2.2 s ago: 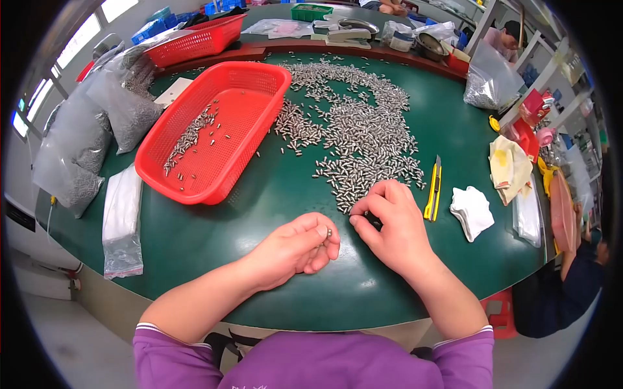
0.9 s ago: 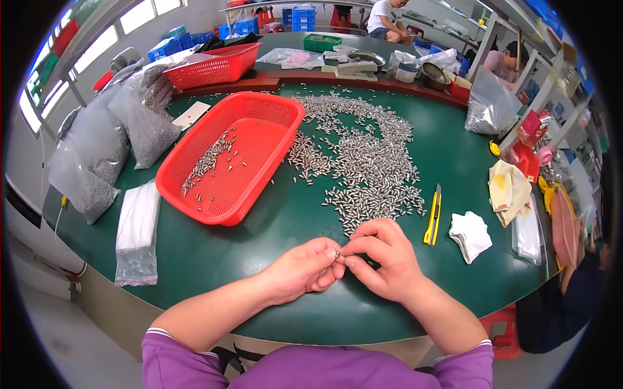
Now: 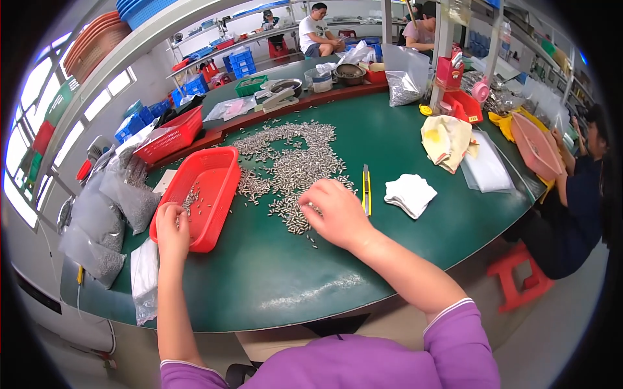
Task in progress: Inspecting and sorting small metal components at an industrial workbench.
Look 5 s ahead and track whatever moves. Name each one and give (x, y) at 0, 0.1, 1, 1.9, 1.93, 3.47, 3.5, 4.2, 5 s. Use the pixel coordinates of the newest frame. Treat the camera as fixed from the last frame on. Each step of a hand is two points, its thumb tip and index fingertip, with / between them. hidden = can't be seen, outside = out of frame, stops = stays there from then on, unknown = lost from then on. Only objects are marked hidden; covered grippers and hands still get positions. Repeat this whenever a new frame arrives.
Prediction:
yellow utility knife: (366, 190) (368, 194) (394, 251) (328, 308) (328, 308) (386, 206) stops
handful of small metal components: hidden hidden (304, 293) (310, 298) (310, 298) hidden hidden (286, 238) (284, 247)
left hand: (184, 214)/(182, 213) (193, 229)/(190, 227) (301, 300)/(299, 292) (304, 304)/(303, 299) (304, 304)/(303, 300) (266, 235)/(266, 231) (267, 236)/(267, 232) (275, 246)/(286, 242) (280, 246)/(287, 249)
right hand: (306, 209)/(307, 204) (327, 194)/(328, 183) (407, 284)/(394, 235) (353, 335)/(331, 305) (352, 336)/(331, 305) (347, 245)/(347, 239) (348, 245)/(348, 240) (290, 238)/(287, 231) (302, 228)/(294, 219)

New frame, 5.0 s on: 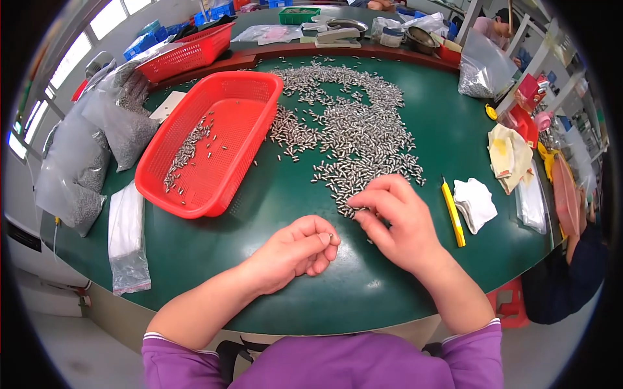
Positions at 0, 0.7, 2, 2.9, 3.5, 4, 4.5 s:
handful of small metal components: (331, 236) (316, 234) (331, 238) stops
left hand: (328, 233)/(335, 239) (314, 226)/(324, 232) (328, 239)/(336, 238) (324, 232)/(336, 238) (319, 232)/(325, 236) stops
right hand: (361, 216)/(357, 203) (374, 243)/(374, 236) (344, 239)/(337, 228) (351, 230)/(345, 214) (340, 245)/(336, 232) stops

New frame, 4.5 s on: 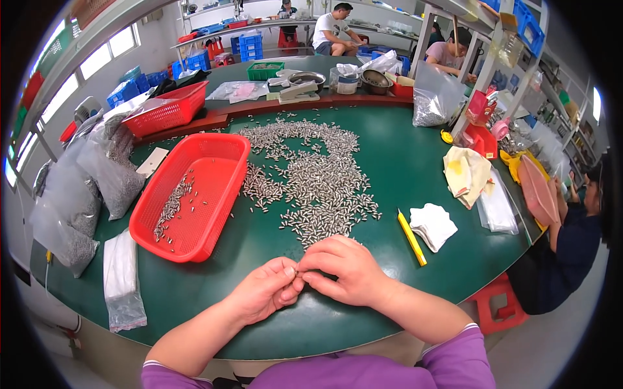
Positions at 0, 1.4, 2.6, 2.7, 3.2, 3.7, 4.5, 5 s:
yellow utility knife: (411, 237) (418, 252) (360, 333) (359, 332) (358, 331) (426, 236) (415, 242) (415, 242)
handful of small metal components: (297, 272) (332, 313) (335, 318) (335, 318) (335, 319) (310, 277) (290, 277) (313, 277)
left hand: (289, 266)/(299, 271) (331, 318)/(324, 312) (327, 322)/(322, 320) (327, 321)/(322, 321) (329, 323)/(323, 322) (308, 271)/(307, 279) (290, 257)/(302, 265) (306, 273)/(312, 276)
right hand: (308, 277)/(305, 266) (424, 269)/(425, 245) (368, 361)/(363, 331) (368, 362)/(363, 330) (373, 362)/(361, 332) (432, 268)/(425, 241) (344, 258)/(344, 252) (321, 277)/(318, 267)

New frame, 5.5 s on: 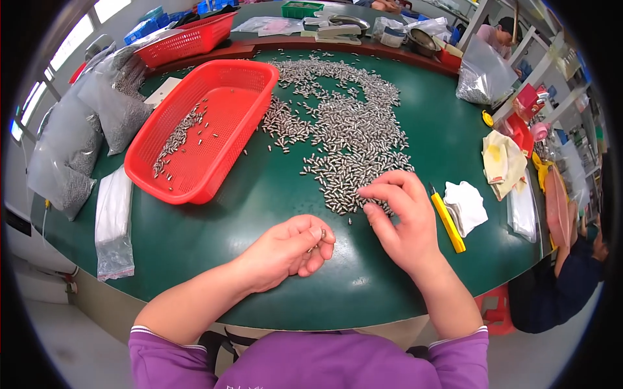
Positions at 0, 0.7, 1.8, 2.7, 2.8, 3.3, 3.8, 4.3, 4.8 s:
handful of small metal components: (319, 238) hidden (323, 241) (309, 242) (307, 242) (307, 241) (311, 243) (316, 246) (314, 229)
left hand: (320, 229)/(330, 240) (313, 230)/(323, 229) (322, 234)/(333, 244) (321, 239)/(327, 240) (326, 244)/(326, 244) (326, 244)/(325, 244) (313, 228)/(321, 239) (317, 229)/(326, 241) (313, 220)/(320, 225)
right hand: (368, 207)/(366, 194) (365, 226)/(367, 220) (365, 213)/(363, 202) (344, 233)/(346, 226) (338, 241)/(337, 233) (334, 245)/(332, 236) (350, 224)/(344, 212) (337, 242)/(329, 231) (350, 219)/(350, 211)

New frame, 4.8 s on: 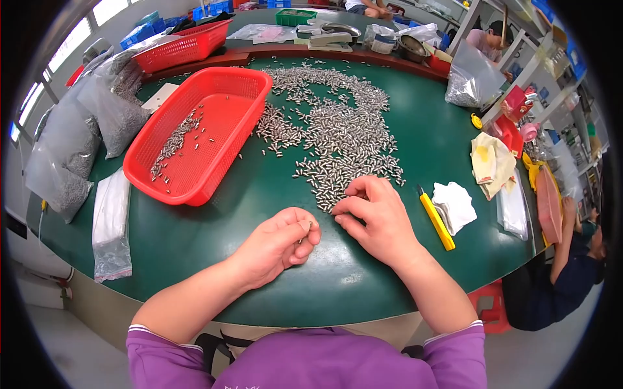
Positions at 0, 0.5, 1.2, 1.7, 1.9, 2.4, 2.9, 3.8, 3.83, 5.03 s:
yellow utility knife: (436, 219) (436, 219) (436, 219) (436, 219) (436, 219) (436, 219) (442, 254) (445, 315) (440, 316) (379, 315)
handful of small metal components: (309, 229) (309, 234) (311, 241) (312, 235) (313, 235) (313, 235) (327, 257) (349, 289) (349, 289) (349, 294)
left hand: (307, 220)/(314, 225) (309, 231)/(316, 225) (311, 228)/(322, 239) (310, 230)/(319, 238) (314, 232)/(318, 234) (312, 235)/(317, 236) (176, 122)/(187, 128) (339, 294)/(346, 287) (338, 294)/(346, 287) (337, 296)/(342, 295)
right hand: (343, 219)/(343, 212) (337, 227)/(336, 219) (353, 209)/(349, 197) (358, 209)/(357, 203) (353, 213)/(353, 205) (333, 239)/(329, 225) (409, 230)/(410, 215) (439, 332)/(433, 310) (434, 334)/(429, 310) (378, 348)/(378, 318)

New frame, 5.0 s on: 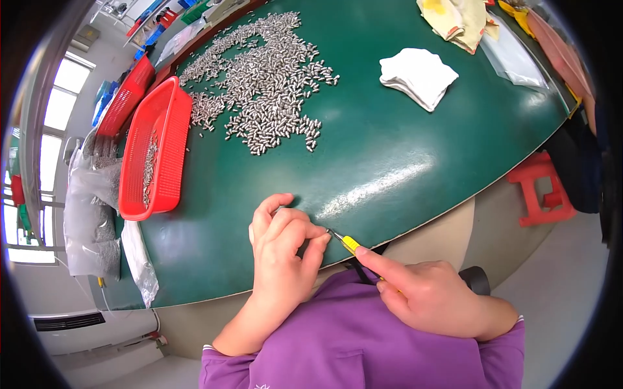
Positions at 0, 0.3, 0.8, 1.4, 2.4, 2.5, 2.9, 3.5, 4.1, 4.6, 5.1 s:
yellow utility knife: (354, 248) (388, 239) (390, 90) (385, 101) (385, 101) (385, 101) (385, 101) (385, 101) (385, 101) (403, 111) (380, 247)
handful of small metal components: (327, 231) (312, 222) (286, 204) (254, 181) (285, 198) (285, 197) (285, 195) (273, 195) (275, 192) (295, 209) (317, 234)
left hand: (317, 237)/(315, 235) (307, 232)/(306, 227) (252, 168)/(256, 158) (250, 177)/(258, 172) (281, 200)/(287, 195) (278, 199)/(286, 194) (274, 197)/(284, 197) (269, 191)/(278, 196) (274, 195)/(268, 188) (291, 212)/(286, 207) (314, 239)/(307, 230)
right hand: (386, 288)/(363, 251) (401, 263)/(391, 213) (407, 116)/(403, 80) (333, 147)/(327, 141) (292, 195)/(283, 187) (292, 194)/(285, 187) (293, 193)/(284, 185) (301, 165)/(288, 156) (388, 47)/(386, 35) (418, 133)/(417, 116) (393, 277)/(381, 234)

